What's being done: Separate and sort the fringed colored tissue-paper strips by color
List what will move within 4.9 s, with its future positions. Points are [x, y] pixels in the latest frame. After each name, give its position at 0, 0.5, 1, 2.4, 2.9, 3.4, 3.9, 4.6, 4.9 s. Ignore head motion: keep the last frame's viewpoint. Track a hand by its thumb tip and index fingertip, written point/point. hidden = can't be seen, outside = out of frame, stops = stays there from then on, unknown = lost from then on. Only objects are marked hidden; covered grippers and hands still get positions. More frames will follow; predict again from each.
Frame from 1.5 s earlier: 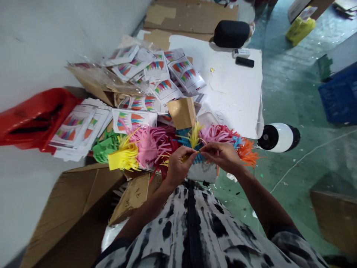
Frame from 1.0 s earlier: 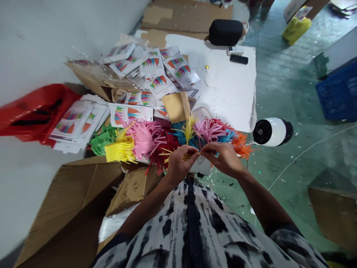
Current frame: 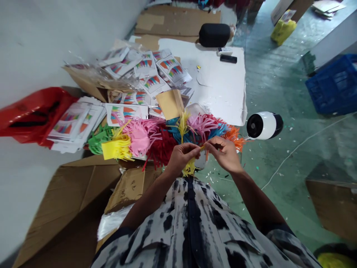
yellow tissue-paper tassel: [190, 165] [188, 165] [170, 118] [153, 128] stops
left hand: [202, 149]/[200, 152] [191, 162]/[190, 166] [138, 161]/[140, 159] [101, 166]/[106, 164] [98, 153]/[97, 151] [90, 155]/[88, 150] [96, 152]/[95, 149] [74, 151]/[78, 149] [80, 148]/[81, 146]
right hand: [205, 143]/[206, 148] [204, 143]/[206, 147] [181, 131]/[182, 132] unknown

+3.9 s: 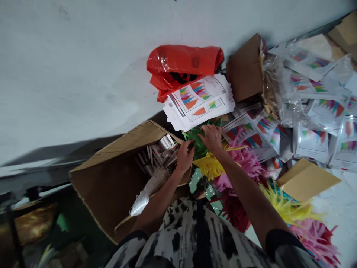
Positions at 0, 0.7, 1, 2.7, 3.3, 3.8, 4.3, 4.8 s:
light green fringed tissue sheet: hidden [200, 138] [203, 140] [270, 173] [286, 253] [284, 232] stops
left hand: [193, 147]/[193, 142] [189, 139]/[191, 138] [192, 138]/[193, 134] [194, 133]/[193, 131] [195, 133]/[191, 132] [203, 141]/[199, 138] [196, 141]/[195, 139] [196, 139]/[196, 139]
right hand: [200, 133]/[201, 131] [208, 139]/[206, 139] [210, 140]/[208, 140] [305, 195]/[301, 191] [317, 261]/[309, 261] [239, 167]/[239, 163] [205, 144]/[204, 146] [205, 142]/[205, 145]

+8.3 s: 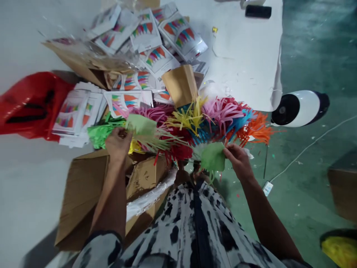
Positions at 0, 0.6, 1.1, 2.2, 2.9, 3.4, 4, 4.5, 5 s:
light green fringed tissue sheet: [213, 156] [211, 160] [211, 165] [208, 153] [205, 151] [203, 154] stops
left hand: [131, 133]/[125, 130] [218, 155]/[216, 149] [220, 160]/[218, 159] [208, 157]/[203, 156] [201, 164]/[209, 156] [201, 156]/[203, 156] [202, 150]/[198, 151] [209, 165]/[214, 157] [195, 159]/[201, 154]
right hand: [223, 150]/[225, 152] [223, 159]/[222, 160] [223, 166]/[222, 166] [223, 150]/[223, 151] [212, 164]/[209, 162] [216, 156]/[214, 157] [216, 152]/[217, 154] [217, 153]/[218, 151] [215, 166]/[211, 158]

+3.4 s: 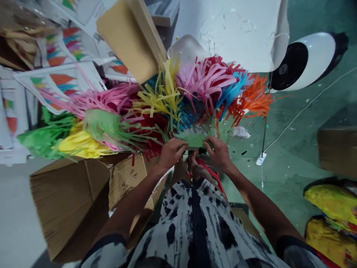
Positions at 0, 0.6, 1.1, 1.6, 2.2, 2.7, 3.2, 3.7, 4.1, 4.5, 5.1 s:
light green fringed tissue sheet: [193, 139] [195, 139] [197, 137] [195, 139] [200, 138] [203, 139] [203, 139] [199, 139] [197, 139] [198, 137] [202, 139]
left hand: [187, 146]/[190, 145] [188, 137]/[184, 139] [198, 154]/[204, 144] [180, 150]/[187, 143] [199, 149]/[203, 143] [199, 149]/[202, 143] [200, 149]/[202, 142] [192, 143]/[192, 142] [191, 139]/[188, 140] [195, 142]/[197, 139] [194, 148]/[198, 146]
right hand: [205, 142]/[204, 143] [205, 137]/[207, 139] [206, 139]/[208, 136] [207, 154]/[201, 146] [206, 148]/[203, 146] [209, 146]/[207, 147] [209, 145]/[209, 146] [208, 142]/[207, 143] [206, 137]/[210, 141] [204, 143]/[201, 139] [213, 147]/[207, 144]

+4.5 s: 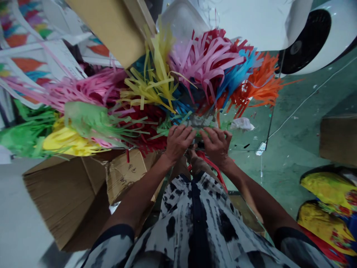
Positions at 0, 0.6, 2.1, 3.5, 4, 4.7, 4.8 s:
light green fringed tissue sheet: [197, 131] [201, 132] [199, 131] [197, 131] [201, 132] [197, 145] [196, 146]
left hand: [193, 136]/[196, 133] [192, 143]/[196, 141] [195, 136]/[198, 133] [193, 130]/[189, 129] [191, 131]/[193, 129] [193, 154]/[197, 150] [193, 155]/[196, 151]
right hand: [203, 137]/[200, 132] [213, 141]/[207, 138] [204, 139]/[198, 133] [203, 131]/[207, 132] [210, 132]/[206, 128] [202, 151]/[199, 145] [202, 151]/[197, 146]

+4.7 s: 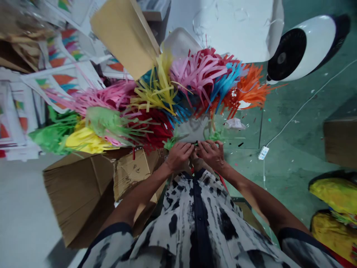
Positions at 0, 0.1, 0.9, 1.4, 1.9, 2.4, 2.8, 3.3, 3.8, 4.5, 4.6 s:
light green fringed tissue sheet: [195, 144] [193, 144] [201, 195] [195, 206] [157, 173] [128, 132] [125, 114] [131, 108] [135, 100] [131, 107] [130, 103]
left hand: [191, 152]/[195, 148] [191, 153]/[194, 149] [206, 184]/[201, 177] [209, 193]/[201, 183] [165, 156]/[164, 152] [131, 112]/[139, 117] [131, 93]/[137, 101] [136, 86]/[141, 95] [138, 83]/[142, 90] [135, 88]/[139, 94] [134, 85]/[138, 92]
right hand: [199, 149]/[197, 143] [199, 149]/[195, 145] [207, 165]/[203, 163] [203, 180]/[202, 176] [156, 142]/[163, 149] [175, 47]/[175, 50] [180, 54]/[181, 59] [178, 41]/[177, 45] [145, 51]/[154, 60] [172, 102]/[175, 104] [173, 62]/[176, 69]

